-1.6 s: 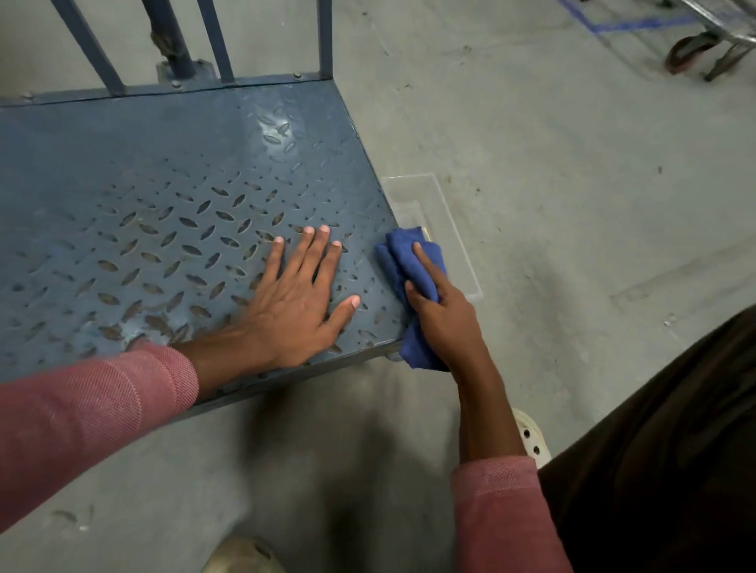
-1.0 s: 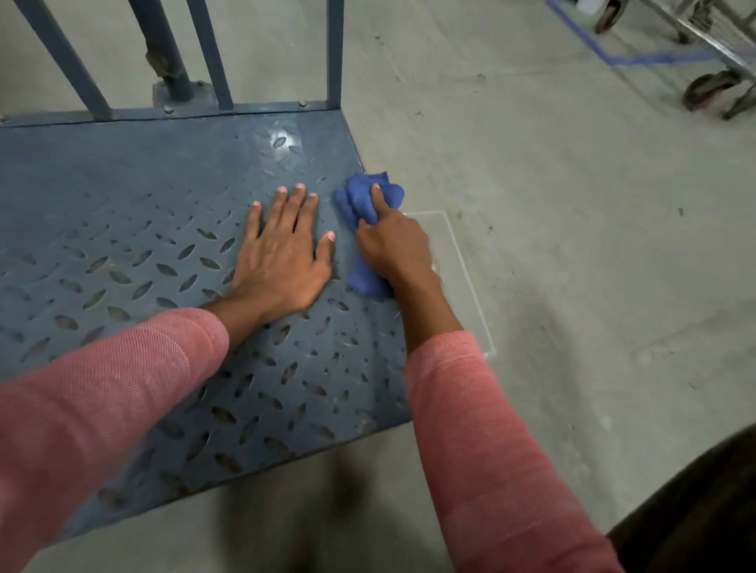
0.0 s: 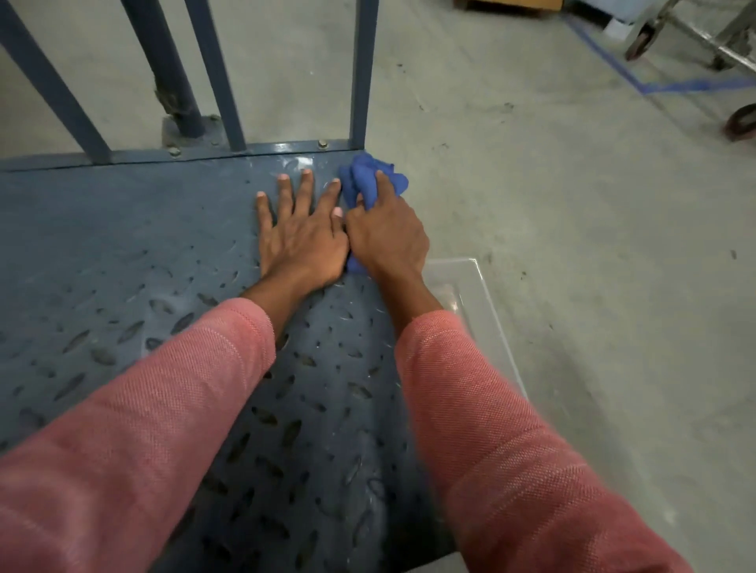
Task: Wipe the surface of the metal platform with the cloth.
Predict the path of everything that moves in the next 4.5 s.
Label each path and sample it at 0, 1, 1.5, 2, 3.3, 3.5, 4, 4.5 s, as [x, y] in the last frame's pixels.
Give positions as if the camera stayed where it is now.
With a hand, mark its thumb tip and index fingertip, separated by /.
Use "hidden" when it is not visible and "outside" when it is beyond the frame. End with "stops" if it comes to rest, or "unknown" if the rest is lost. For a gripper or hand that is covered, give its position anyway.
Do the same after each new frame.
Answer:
blue cloth: [370, 187] [472, 481] [468, 476] [495, 467] [480, 536] outside outside [387, 540]
left hand: [337, 207]/[328, 175] [366, 470]/[366, 376] [369, 474]/[366, 376] [378, 479]/[374, 388] [379, 481]/[375, 394] [379, 482]/[377, 393] [296, 454]/[323, 391] [269, 451]/[294, 383]
right hand: [354, 203]/[380, 172] [452, 504]/[499, 454] [461, 503]/[489, 451] [502, 470]/[493, 428] outside/[516, 481] outside/[522, 540] outside/[330, 552] outside/[423, 523]

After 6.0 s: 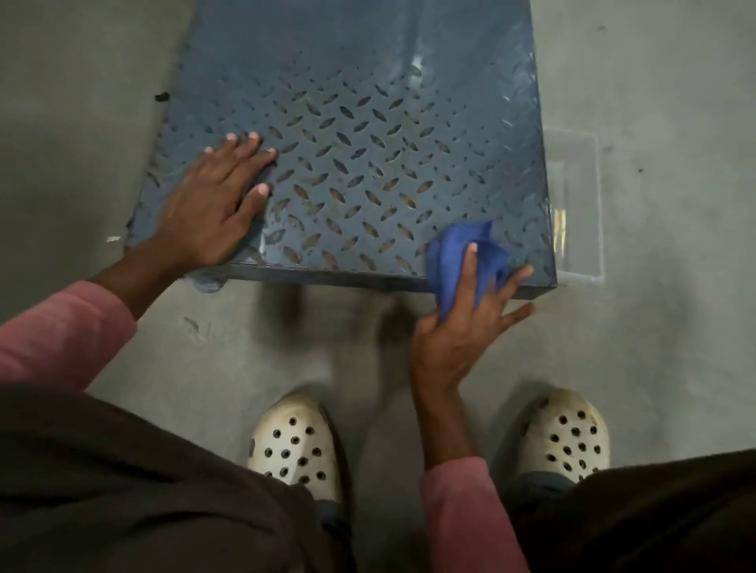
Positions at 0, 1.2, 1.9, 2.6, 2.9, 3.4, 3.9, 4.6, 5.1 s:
blue cloth: [463, 267] [243, 266] [254, 280] [153, 273] [134, 295] [148, 258] [143, 271] [191, 261] [133, 214]
left hand: [265, 183]/[266, 147] [159, 233]/[192, 182] [166, 181]/[185, 159] [152, 164]/[178, 138] [147, 163]/[178, 135] [145, 163]/[177, 136] [144, 165]/[176, 137] [139, 165]/[169, 135] [204, 313]/[198, 281]
right hand: [447, 313]/[488, 253] [304, 279]/[238, 251] [309, 291]/[232, 263] [204, 283]/[127, 256] [175, 286]/[123, 281] [166, 280]/[134, 269] [175, 279]/[139, 268] [220, 273]/[165, 252] [159, 196]/[104, 205]

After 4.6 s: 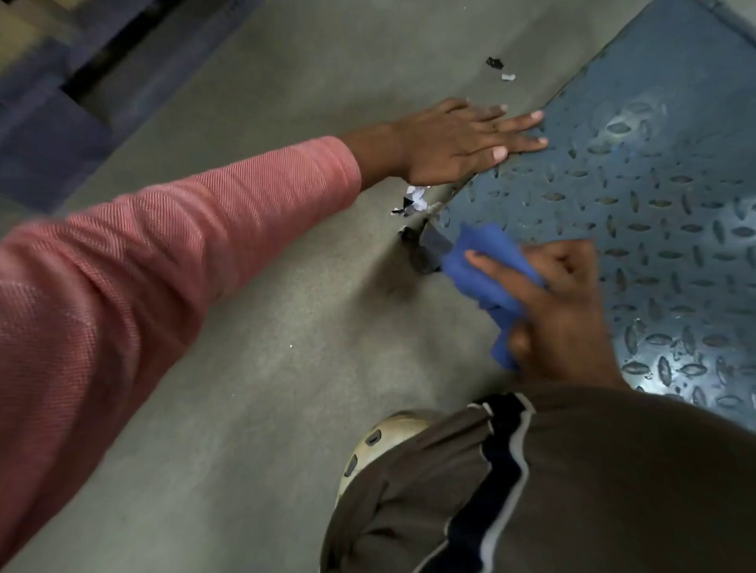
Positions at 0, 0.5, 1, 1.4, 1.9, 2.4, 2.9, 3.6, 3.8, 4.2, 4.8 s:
blue cloth: [491, 278] [487, 205] [451, 217] [496, 181] [529, 132] [582, 80] [642, 26] [646, 10] [578, 86] [574, 92] [609, 55]
left hand: [507, 153]/[545, 139] [460, 326]/[469, 290] [466, 305]/[474, 262] [473, 300]/[484, 261] [481, 267]/[493, 233] [522, 223]/[538, 182] [565, 170]/[583, 132] [573, 164]/[586, 122] [573, 165]/[580, 128] [576, 162]/[579, 130] [574, 173]/[574, 138]
right hand: [510, 310]/[474, 251] [527, 209]/[469, 178] [491, 209]/[435, 204] [537, 191]/[484, 170] [563, 152]/[508, 126] [617, 95]/[566, 65] [666, 46]/[617, 14] [679, 8]/[629, 5] [622, 102]/[562, 89] [610, 104]/[553, 89] [614, 52]/[576, 49]

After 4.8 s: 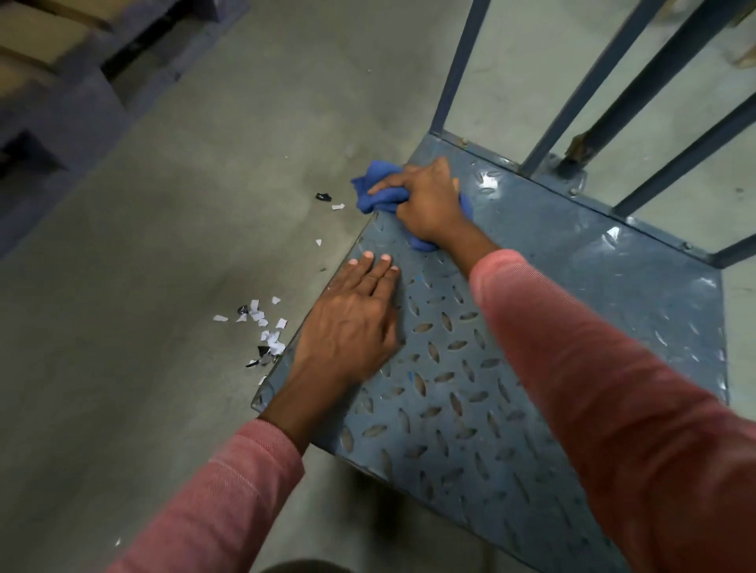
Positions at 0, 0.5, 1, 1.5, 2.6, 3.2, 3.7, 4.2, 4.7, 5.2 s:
blue cloth: [392, 197] [305, 349] [350, 388] [493, 317] [543, 276] [599, 281] [428, 173] [633, 291] [557, 301] [553, 264]
left hand: [386, 310]/[384, 271] [312, 475]/[347, 412] [305, 432]/[299, 381] [345, 422]/[338, 364] [386, 345]/[372, 286] [413, 307]/[393, 251] [431, 250]/[412, 202] [477, 298]/[464, 249] [512, 367]/[495, 310] [553, 337]/[532, 280]
right hand: [393, 197]/[367, 194] [337, 354]/[275, 345] [333, 410]/[342, 349] [484, 330]/[500, 294] [541, 276]/[553, 252] [587, 288]/[601, 264] [430, 176]/[428, 151] [620, 302]/[633, 282] [560, 316]/[566, 286] [558, 280]/[559, 250]

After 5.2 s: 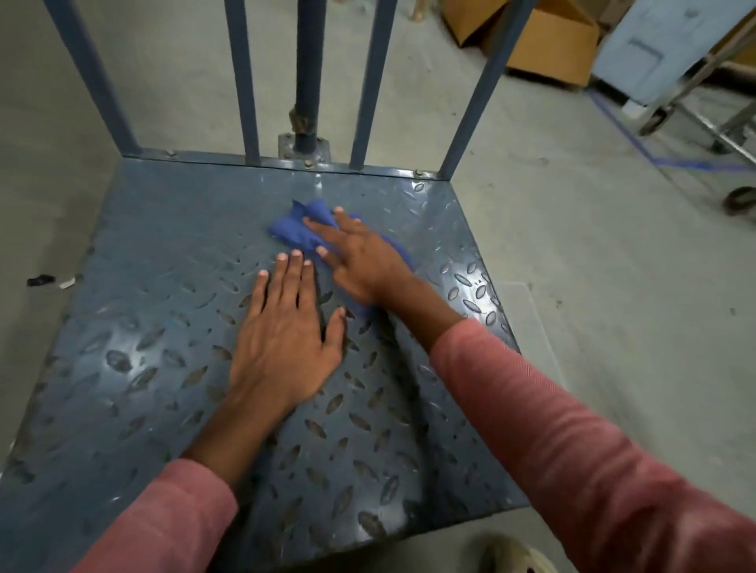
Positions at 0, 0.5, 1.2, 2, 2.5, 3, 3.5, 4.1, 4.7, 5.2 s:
blue cloth: [317, 237] [406, 302] [398, 429] [491, 378] [505, 399] [503, 390] [494, 388] [496, 387] [493, 376] [484, 377]
left hand: [338, 308]/[302, 263] [331, 298]/[306, 257] [329, 423]/[306, 362] [423, 376]/[432, 306] [487, 381]/[465, 350] [506, 418]/[458, 368] [486, 414]/[456, 348] [486, 413]/[459, 342] [484, 406]/[465, 346] [480, 409]/[462, 346]
right hand: [326, 251]/[317, 222] [403, 326]/[407, 284] [396, 465]/[405, 408] [487, 395]/[509, 352] [560, 419]/[554, 404] [544, 379]/[549, 369] [521, 338]/[518, 325] [545, 328]/[546, 311] [509, 370]/[517, 366] [503, 374]/[516, 347]

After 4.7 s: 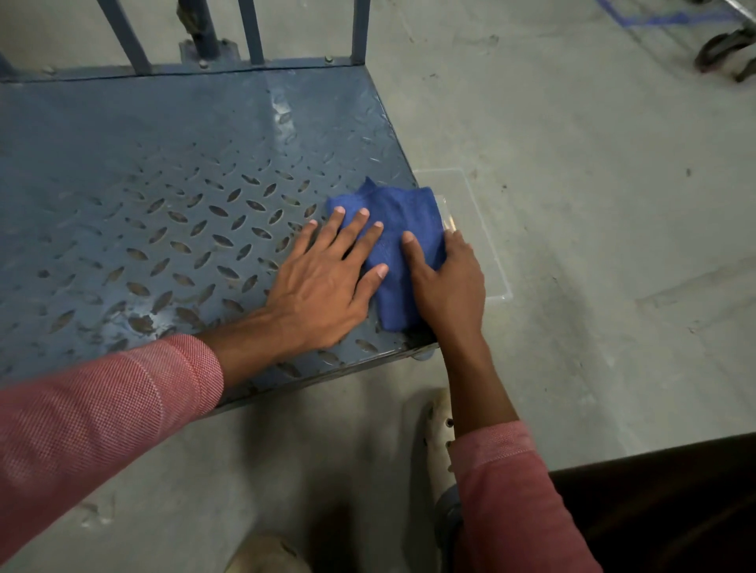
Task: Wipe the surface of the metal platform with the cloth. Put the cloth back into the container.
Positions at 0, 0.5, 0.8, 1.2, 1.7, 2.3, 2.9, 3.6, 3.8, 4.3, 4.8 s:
blue cloth: [399, 242] [388, 243] [390, 245] [390, 249] [403, 257] [398, 248] [400, 248] [398, 241] [403, 236] [455, 192] [456, 231]
left hand: [383, 265]/[372, 220] [380, 268]/[371, 221] [381, 266]/[372, 219] [381, 269]/[370, 221] [382, 265]/[369, 220] [362, 258]/[371, 217] [328, 248]/[407, 231] [351, 243]/[414, 235] [364, 244]/[422, 234] [425, 182]/[473, 183] [445, 216]/[439, 215]
right hand: [408, 231]/[433, 236] [404, 237]/[417, 211] [400, 225]/[415, 206] [415, 208]/[423, 195] [380, 194]/[388, 170] [445, 293]/[425, 240] [398, 316]/[392, 276] [450, 302]/[404, 275] [442, 302]/[417, 271] [507, 243]/[465, 219] [475, 280]/[446, 255]

